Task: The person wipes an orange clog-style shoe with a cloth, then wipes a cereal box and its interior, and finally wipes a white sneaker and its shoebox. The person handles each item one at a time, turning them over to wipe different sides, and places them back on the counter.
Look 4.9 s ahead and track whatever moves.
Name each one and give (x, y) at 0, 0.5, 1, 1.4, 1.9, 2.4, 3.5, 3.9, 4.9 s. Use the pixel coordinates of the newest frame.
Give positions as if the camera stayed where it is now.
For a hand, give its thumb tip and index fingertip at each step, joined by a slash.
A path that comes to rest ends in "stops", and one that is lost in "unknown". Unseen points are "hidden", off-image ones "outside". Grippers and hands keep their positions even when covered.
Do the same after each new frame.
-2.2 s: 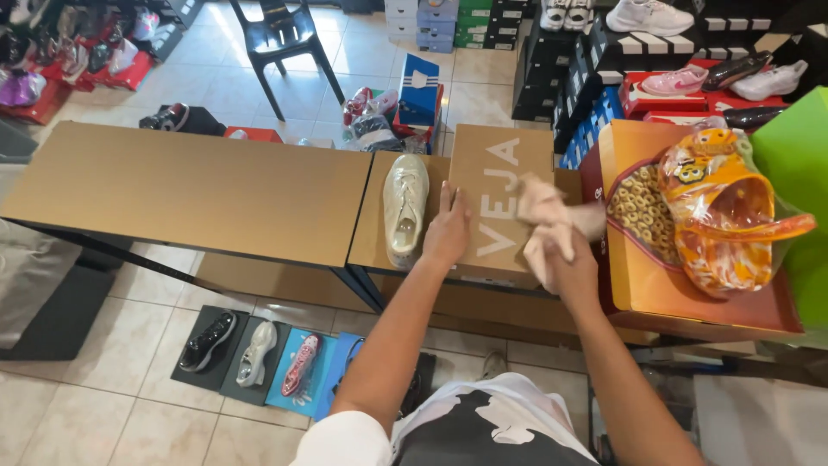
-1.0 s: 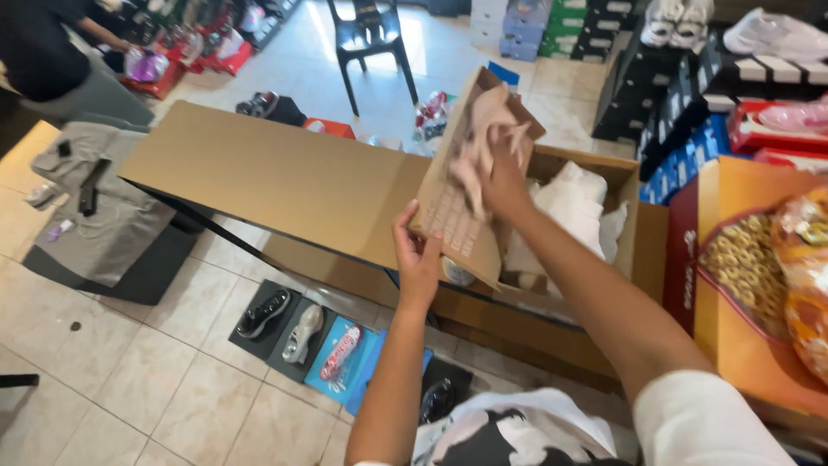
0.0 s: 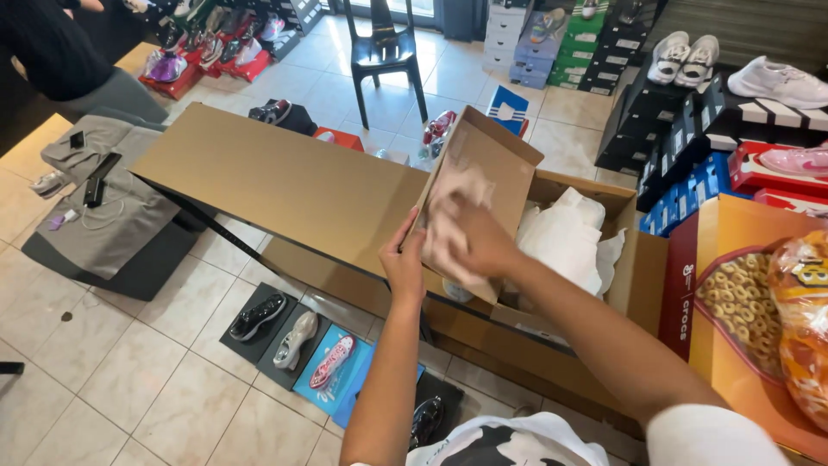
pale pink cloth: (453, 223) (453, 223) (458, 206) (452, 214) (467, 214) (584, 303) (597, 309) (598, 309) (607, 314)
brown VEJA shoebox: (546, 243) (538, 232) (531, 227) (532, 226) (548, 230) (564, 250) (582, 244) stops
white tissue paper: (567, 243) (567, 243) (567, 243) (567, 243) (567, 243) (567, 243) (589, 244) (587, 240) (604, 246)
left hand: (423, 233)/(415, 212) (425, 226)/(418, 207) (428, 219)/(423, 200) (423, 216)/(419, 198) (433, 212)/(431, 197) (459, 213)/(452, 189) (559, 223)/(565, 217) (591, 265)/(574, 220) (615, 253)/(596, 228)
right hand: (458, 236)/(453, 202) (454, 266)/(439, 223) (452, 221)/(450, 174) (449, 250)/(445, 209) (469, 257)/(460, 222) (596, 327)/(588, 296) (598, 331)/(591, 310) (601, 328)/(594, 310) (604, 327)/(599, 311)

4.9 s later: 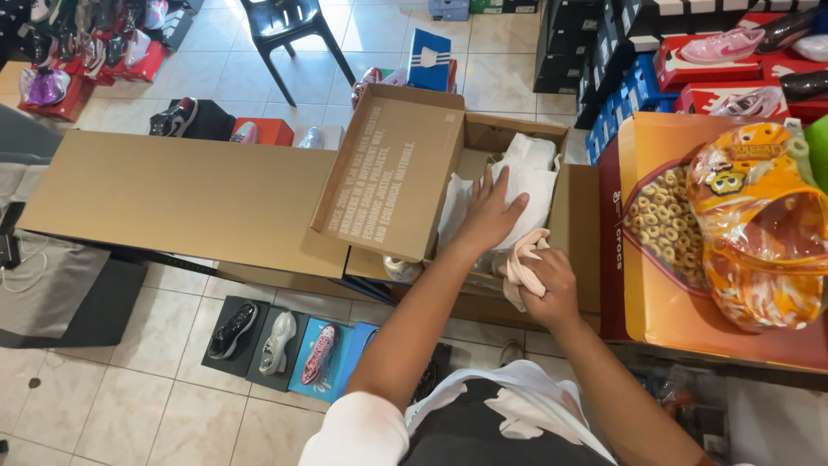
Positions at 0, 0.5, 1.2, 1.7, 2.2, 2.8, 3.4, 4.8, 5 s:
pale pink cloth: (524, 264) (569, 264) (571, 336) (558, 290) (557, 269) (598, 318) (576, 419) (502, 347) (503, 328)
brown VEJA shoebox: (492, 197) (482, 202) (505, 190) (500, 199) (503, 246) (478, 274) (443, 297) (548, 233) (557, 222)
white tissue paper: (515, 192) (504, 206) hidden hidden hidden hidden hidden hidden hidden
left hand: (524, 199)/(505, 175) (343, 228)/(300, 227) (535, 291)/(542, 247) (528, 283)/(538, 269) (449, 321)/(422, 300) (430, 346)/(390, 314) (312, 247)/(313, 243) (501, 228)/(476, 188) (507, 209)/(495, 175)
right hand: (525, 277)/(516, 263) (578, 275)/(588, 260) (580, 357)/(581, 328) (565, 294)/(571, 278) (550, 289)/(556, 261) (600, 343)/(618, 312) (595, 377)/(553, 327) (535, 314)/(516, 314) (539, 296)/(518, 299)

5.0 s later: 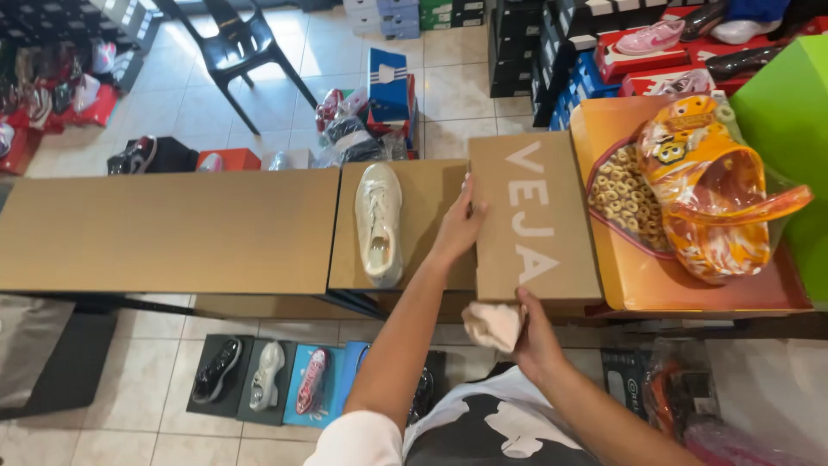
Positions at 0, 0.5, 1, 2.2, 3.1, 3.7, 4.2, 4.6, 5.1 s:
pale pink cloth: (493, 325) (502, 338) (441, 350) (558, 291) (379, 341) (361, 234) (323, 278) (376, 287) (337, 263)
plastic-wrapped white sneaker: (379, 223) (379, 223) (372, 230) (537, 241) (379, 239) (413, 286) (388, 296) (342, 290) (382, 303)
left hand: (485, 210)/(470, 179) (450, 266)/(462, 253) (396, 277)/(360, 254) (504, 347)/(485, 282) (379, 308)/(359, 276) (371, 319)/(389, 299) (344, 339)/(346, 289) (306, 327)/(341, 292) (332, 323)/(354, 295)
right hand: (524, 290)/(504, 295) (518, 304)/(499, 313) (427, 343)/(432, 303) (587, 240)/(558, 219) (410, 404)/(375, 391) (376, 309)/(357, 281) (356, 342)/(318, 317) (355, 267)/(348, 229) (365, 346)/(326, 305)

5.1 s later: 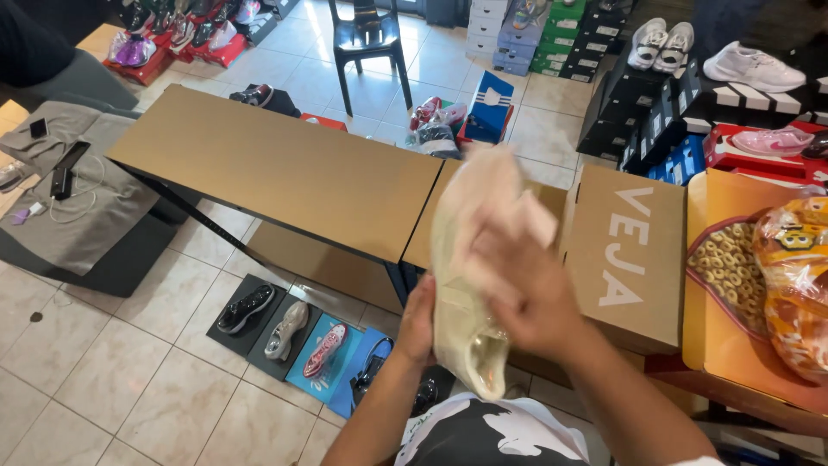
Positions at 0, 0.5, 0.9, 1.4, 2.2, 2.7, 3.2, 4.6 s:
pale pink cloth: (494, 214) (485, 239) (509, 285) (520, 192) (438, 278) (568, 270) (658, 311) (707, 333)
plastic-wrapped white sneaker: (471, 282) (537, 286) (471, 228) (438, 274) (485, 238) (533, 236) (653, 244) (658, 234)
left hand: (427, 281)/(448, 266) (477, 288)/(484, 263) (433, 313)/(415, 271) (381, 351)/(378, 292) (438, 342)/(395, 280) (515, 335)/(504, 289) (654, 305)/(658, 270) (651, 325)/(664, 267)
right hand: (489, 295)/(472, 247) (539, 310)/(557, 254) (498, 316)/(524, 267) (516, 218)/(526, 164) (431, 331)/(405, 301) (582, 251)/(558, 235) (660, 305)/(672, 288) (678, 361)/(728, 320)

